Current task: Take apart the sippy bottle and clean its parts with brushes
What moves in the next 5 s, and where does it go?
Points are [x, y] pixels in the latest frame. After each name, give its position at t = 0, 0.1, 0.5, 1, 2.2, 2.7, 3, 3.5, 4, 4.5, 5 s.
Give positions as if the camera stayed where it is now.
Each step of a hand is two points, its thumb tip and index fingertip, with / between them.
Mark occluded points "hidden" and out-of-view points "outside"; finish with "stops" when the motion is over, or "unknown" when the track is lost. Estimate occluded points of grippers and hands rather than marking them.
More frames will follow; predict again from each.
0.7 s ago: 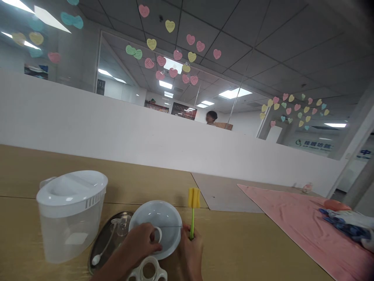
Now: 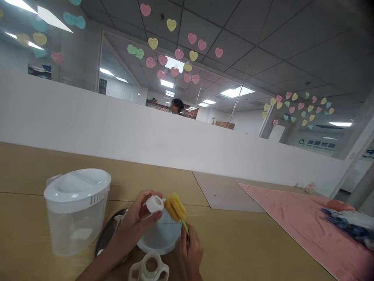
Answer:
yellow sponge brush with green handle: [178, 212] [173, 211] [174, 207] [168, 208] [165, 209] [164, 211] stops
white bottle collar with clear nipple: [155, 205] [150, 202] [111, 234] [122, 243] stops
left hand: [161, 210]/[159, 198] [154, 207]/[151, 197] [116, 235]/[112, 235] [121, 250]/[126, 238] [117, 243]/[120, 240] stops
right hand: [184, 230]/[181, 226] [183, 230]/[180, 226] [181, 228]/[180, 229] [177, 229]/[176, 230] [175, 230]/[175, 230] stops

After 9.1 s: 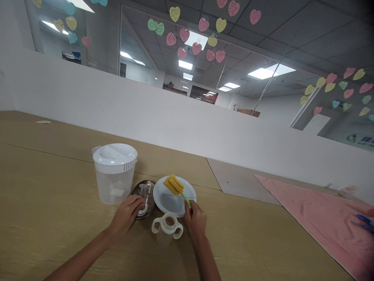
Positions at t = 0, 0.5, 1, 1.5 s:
yellow sponge brush with green handle: [176, 187] [176, 188] [176, 188] [194, 187]
white bottle collar with clear nipple: [143, 208] [146, 201] stops
left hand: [142, 204]/[146, 203] [136, 205]/[145, 206] [147, 210]/[148, 210] [169, 246]/[168, 221]
right hand: [187, 203]/[186, 205] [187, 203]/[186, 205] [187, 203]/[186, 205] [196, 209]/[192, 216]

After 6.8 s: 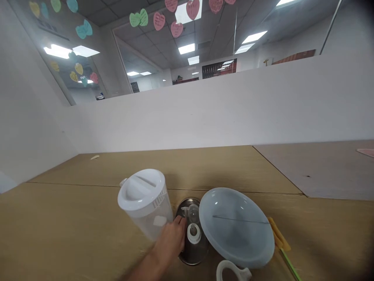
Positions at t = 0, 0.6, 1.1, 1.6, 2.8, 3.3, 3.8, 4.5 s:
clear weighted straw with round disc: [185, 213] [186, 213] [196, 204] [214, 197] [221, 209] [226, 211] [234, 213] [257, 229]
thin wire straw brush: [241, 219] [241, 219] [241, 219] [254, 204] [303, 246] [310, 253] [280, 226] hidden
left hand: [182, 233]/[188, 229] [183, 219]/[186, 220] [188, 210]/[192, 207] [210, 195]/[215, 205] [219, 206]/[225, 216] [223, 208]/[228, 221] [226, 217]/[237, 229] [248, 231]/[261, 246]

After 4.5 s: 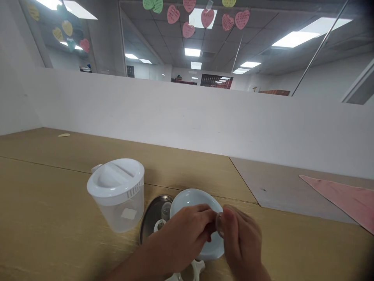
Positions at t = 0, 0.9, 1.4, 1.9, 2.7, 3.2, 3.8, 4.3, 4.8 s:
white bottle collar with clear nipple: [160, 226] [160, 226] [160, 226] [160, 226] [160, 226] [160, 226] [160, 231] [197, 203] [223, 230]
clear weighted straw with round disc: [219, 223] [245, 256] [200, 223] [202, 214] [209, 250] [203, 256] [192, 269] [184, 276] [184, 276]
thin wire straw brush: hidden hidden hidden [227, 203] [213, 214] [200, 224] stops
left hand: [211, 224]/[219, 237] [230, 252]/[232, 256] [195, 219]/[196, 225] [191, 224]/[198, 224] [191, 238]/[201, 252] [165, 220]/[167, 217] [160, 228]/[164, 220] [188, 198]/[192, 200] [199, 205]/[206, 218]

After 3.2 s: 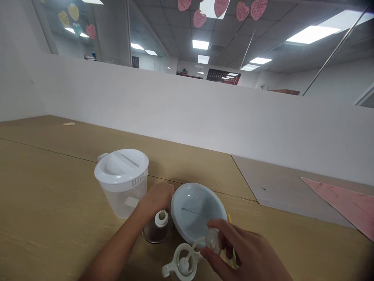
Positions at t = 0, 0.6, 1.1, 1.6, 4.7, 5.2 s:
white bottle collar with clear nipple: [161, 219] [161, 220] [201, 196] [231, 223] [180, 249] [176, 255]
clear sippy bottle with white handles: [183, 263] [183, 263] [183, 263] [183, 263] [170, 256] hidden
clear weighted straw with round disc: [206, 243] [192, 255] [186, 260] [186, 260] hidden hidden
left hand: [167, 210]/[169, 207] [161, 217]/[165, 210] [192, 190]/[195, 192] [204, 197]/[209, 209] [175, 259]/[178, 230] unknown
right hand: [204, 247]/[206, 233] [202, 263]/[195, 254] [192, 217]/[200, 184] [215, 228]/[217, 201] [184, 242]/[176, 238] [185, 245]/[176, 241]

